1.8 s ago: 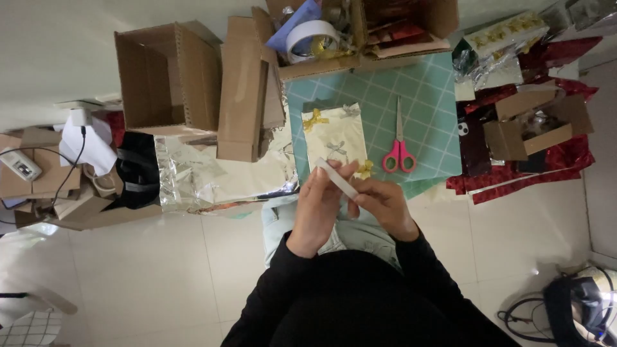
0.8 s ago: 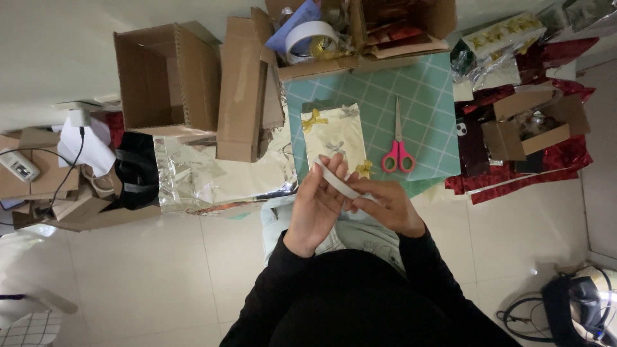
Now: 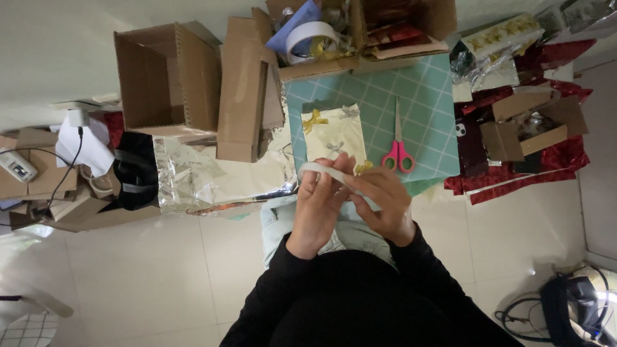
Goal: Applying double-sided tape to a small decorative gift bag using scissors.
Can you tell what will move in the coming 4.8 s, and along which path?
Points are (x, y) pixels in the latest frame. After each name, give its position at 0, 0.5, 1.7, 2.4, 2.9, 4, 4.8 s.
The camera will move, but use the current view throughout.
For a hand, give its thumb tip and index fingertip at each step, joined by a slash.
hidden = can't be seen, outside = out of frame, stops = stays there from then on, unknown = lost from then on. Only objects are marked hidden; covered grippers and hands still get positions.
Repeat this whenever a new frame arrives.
thin roll of clear tape: (331, 177) (335, 173) (333, 152) (333, 151) (341, 153) (347, 168) (344, 172)
left hand: (324, 173)/(330, 163) (312, 165)/(328, 145) (308, 145)/(309, 119) (308, 158)/(300, 132) (314, 158)/(310, 133) (332, 152)/(342, 133) (326, 151)/(335, 133)
right hand: (349, 193)/(344, 175) (347, 188)/(346, 176) (367, 167)/(363, 137) (352, 166)/(369, 150) (372, 170)/(347, 156) (369, 169)/(361, 152) (367, 184)/(370, 181)

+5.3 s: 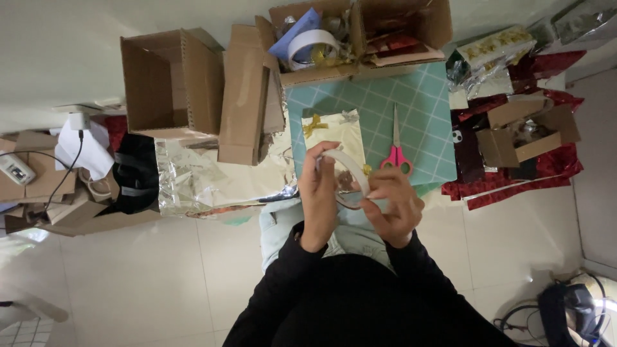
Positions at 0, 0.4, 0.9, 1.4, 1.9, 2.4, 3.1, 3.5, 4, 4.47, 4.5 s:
thin roll of clear tape: (345, 177) (344, 177) (342, 176) (337, 174) (354, 174) (337, 173) (329, 171) (347, 181) (346, 182) (346, 174) (347, 174)
left hand: (328, 157)/(338, 143) (328, 158)/(338, 144) (329, 154)/(341, 139) (323, 154)/(333, 137) (352, 162)/(340, 136) (312, 154)/(319, 141) (301, 156)/(311, 141) (354, 164)/(348, 152) (336, 161)/(338, 149) (331, 159)/(330, 144) (336, 160)/(332, 143)
right hand: (357, 195)/(365, 190) (355, 198)/(365, 195) (350, 200)/(360, 190) (344, 202)/(353, 197) (381, 174)/(373, 158) (360, 184)/(362, 169) (353, 185)/(359, 168) (376, 176)/(374, 163) (376, 174)/(373, 168) (370, 180)/(359, 188) (372, 181)/(360, 190)

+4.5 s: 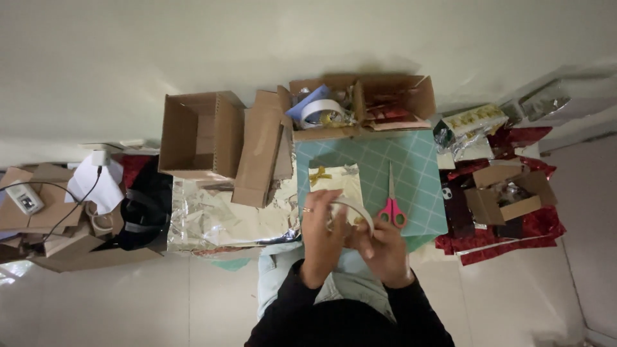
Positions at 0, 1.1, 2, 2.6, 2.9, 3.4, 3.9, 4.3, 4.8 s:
thin roll of clear tape: (351, 218) (347, 217) (346, 215) (349, 219) (345, 216) (374, 240) (357, 278) (352, 280) (375, 231)
left hand: (342, 205)/(340, 190) (343, 207)/(349, 200) (339, 203)/(344, 198) (344, 210)/(349, 203) (333, 208)/(334, 198) (370, 233)/(372, 202) (348, 257)/(354, 250) (336, 244)/(331, 251) (357, 179)/(363, 183)
right hand: (372, 227)/(362, 233) (366, 230)/(356, 223) (370, 221)/(363, 222) (370, 222)/(356, 221) (371, 221)/(362, 195) (372, 213)/(374, 209) (352, 252)/(354, 243) (348, 250)/(352, 248) (380, 218)/(383, 222)

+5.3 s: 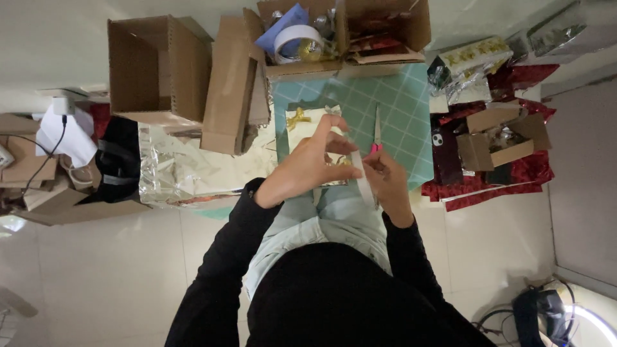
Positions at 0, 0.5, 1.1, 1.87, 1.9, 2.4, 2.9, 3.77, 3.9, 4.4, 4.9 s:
thin roll of clear tape: (362, 178) (362, 171) (333, 178) (335, 182) (336, 183) (344, 189) (350, 193) (330, 196) (330, 197) (332, 205) (333, 210)
pink-handled scissors: (376, 144) (376, 144) (376, 144) (376, 144) (376, 144) (376, 144) (377, 146) (388, 187) (387, 190) (386, 191) (384, 193)
left hand: (361, 178)/(347, 133) (340, 125)/(338, 124) (317, 139)/(316, 139) (318, 136)/(322, 128) (319, 138)/(326, 127) (350, 183)/(340, 141) (358, 193)/(349, 144) (348, 196)/(341, 142) (347, 197)/(343, 143) (350, 207)/(350, 155) (351, 214)/(354, 162)
right hand: (363, 162)/(363, 163) (365, 160)/(368, 163) (329, 187)/(325, 191) (331, 189)/(332, 193) (332, 189)/(333, 192) (374, 164)/(366, 168) (366, 161)/(384, 155) (394, 208)/(391, 178) (403, 214)/(389, 185) (414, 208)/(388, 185) (411, 211)/(389, 192)

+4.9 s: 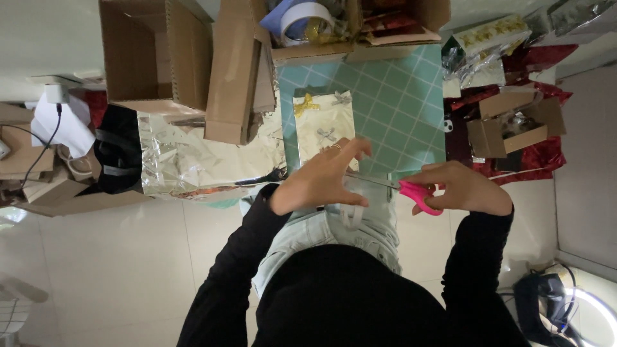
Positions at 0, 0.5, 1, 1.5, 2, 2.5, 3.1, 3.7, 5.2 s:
thin roll of clear tape: (351, 208) (344, 238) (342, 239) (338, 237) (337, 231) (400, 108) (396, 100) stops
pink-handled scissors: (401, 188) (399, 210) (415, 162) (398, 121) (387, 115) stops
cut strip of clear tape: hidden (348, 184) (346, 178) (332, 173) (317, 162) (313, 145) (328, 155) (339, 151) (335, 142)
left hand: (367, 210)/(370, 154) (361, 240)/(358, 194) (358, 241)/(354, 175) (347, 233)/(336, 170) (345, 222)/(312, 159) (295, 164)/(313, 139) (293, 165)/(325, 143) (307, 176)/(331, 155) (333, 186)/(329, 158)
right hand: (425, 204)/(402, 185) (422, 228)/(399, 213) (415, 177)/(416, 154) (394, 139)/(411, 130) (338, 266)/(331, 232) (388, 122)/(393, 120) (322, 165)/(335, 153) (352, 145)/(348, 143) (341, 139)/(344, 126)

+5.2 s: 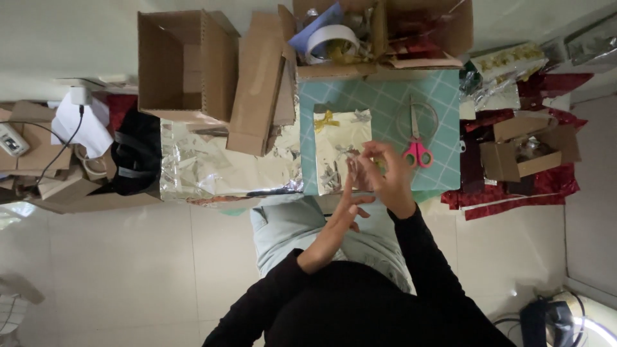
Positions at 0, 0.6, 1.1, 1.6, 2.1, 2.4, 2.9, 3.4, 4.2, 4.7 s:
cut strip of clear tape: (355, 160) (347, 153) (346, 153) (353, 156) (355, 153) (360, 158) (353, 155) (351, 150) (344, 147) (344, 147)
left hand: (352, 204)/(348, 174) (360, 200)/(347, 168) (360, 201)/(346, 171) (362, 204)/(350, 171) (350, 174)/(356, 164) (359, 168)/(361, 167) (352, 165)/(356, 167) (351, 161)/(350, 166) (343, 159)/(346, 162) (344, 160)/(346, 164)
right hand: (361, 157)/(365, 145) (350, 152)/(352, 145) (350, 152)/(351, 146) (364, 151)/(366, 145) (358, 144)/(369, 137) (368, 146)/(373, 138) (357, 142)/(363, 134) (355, 137)/(368, 135) (345, 138)/(352, 126) (345, 138)/(352, 126)

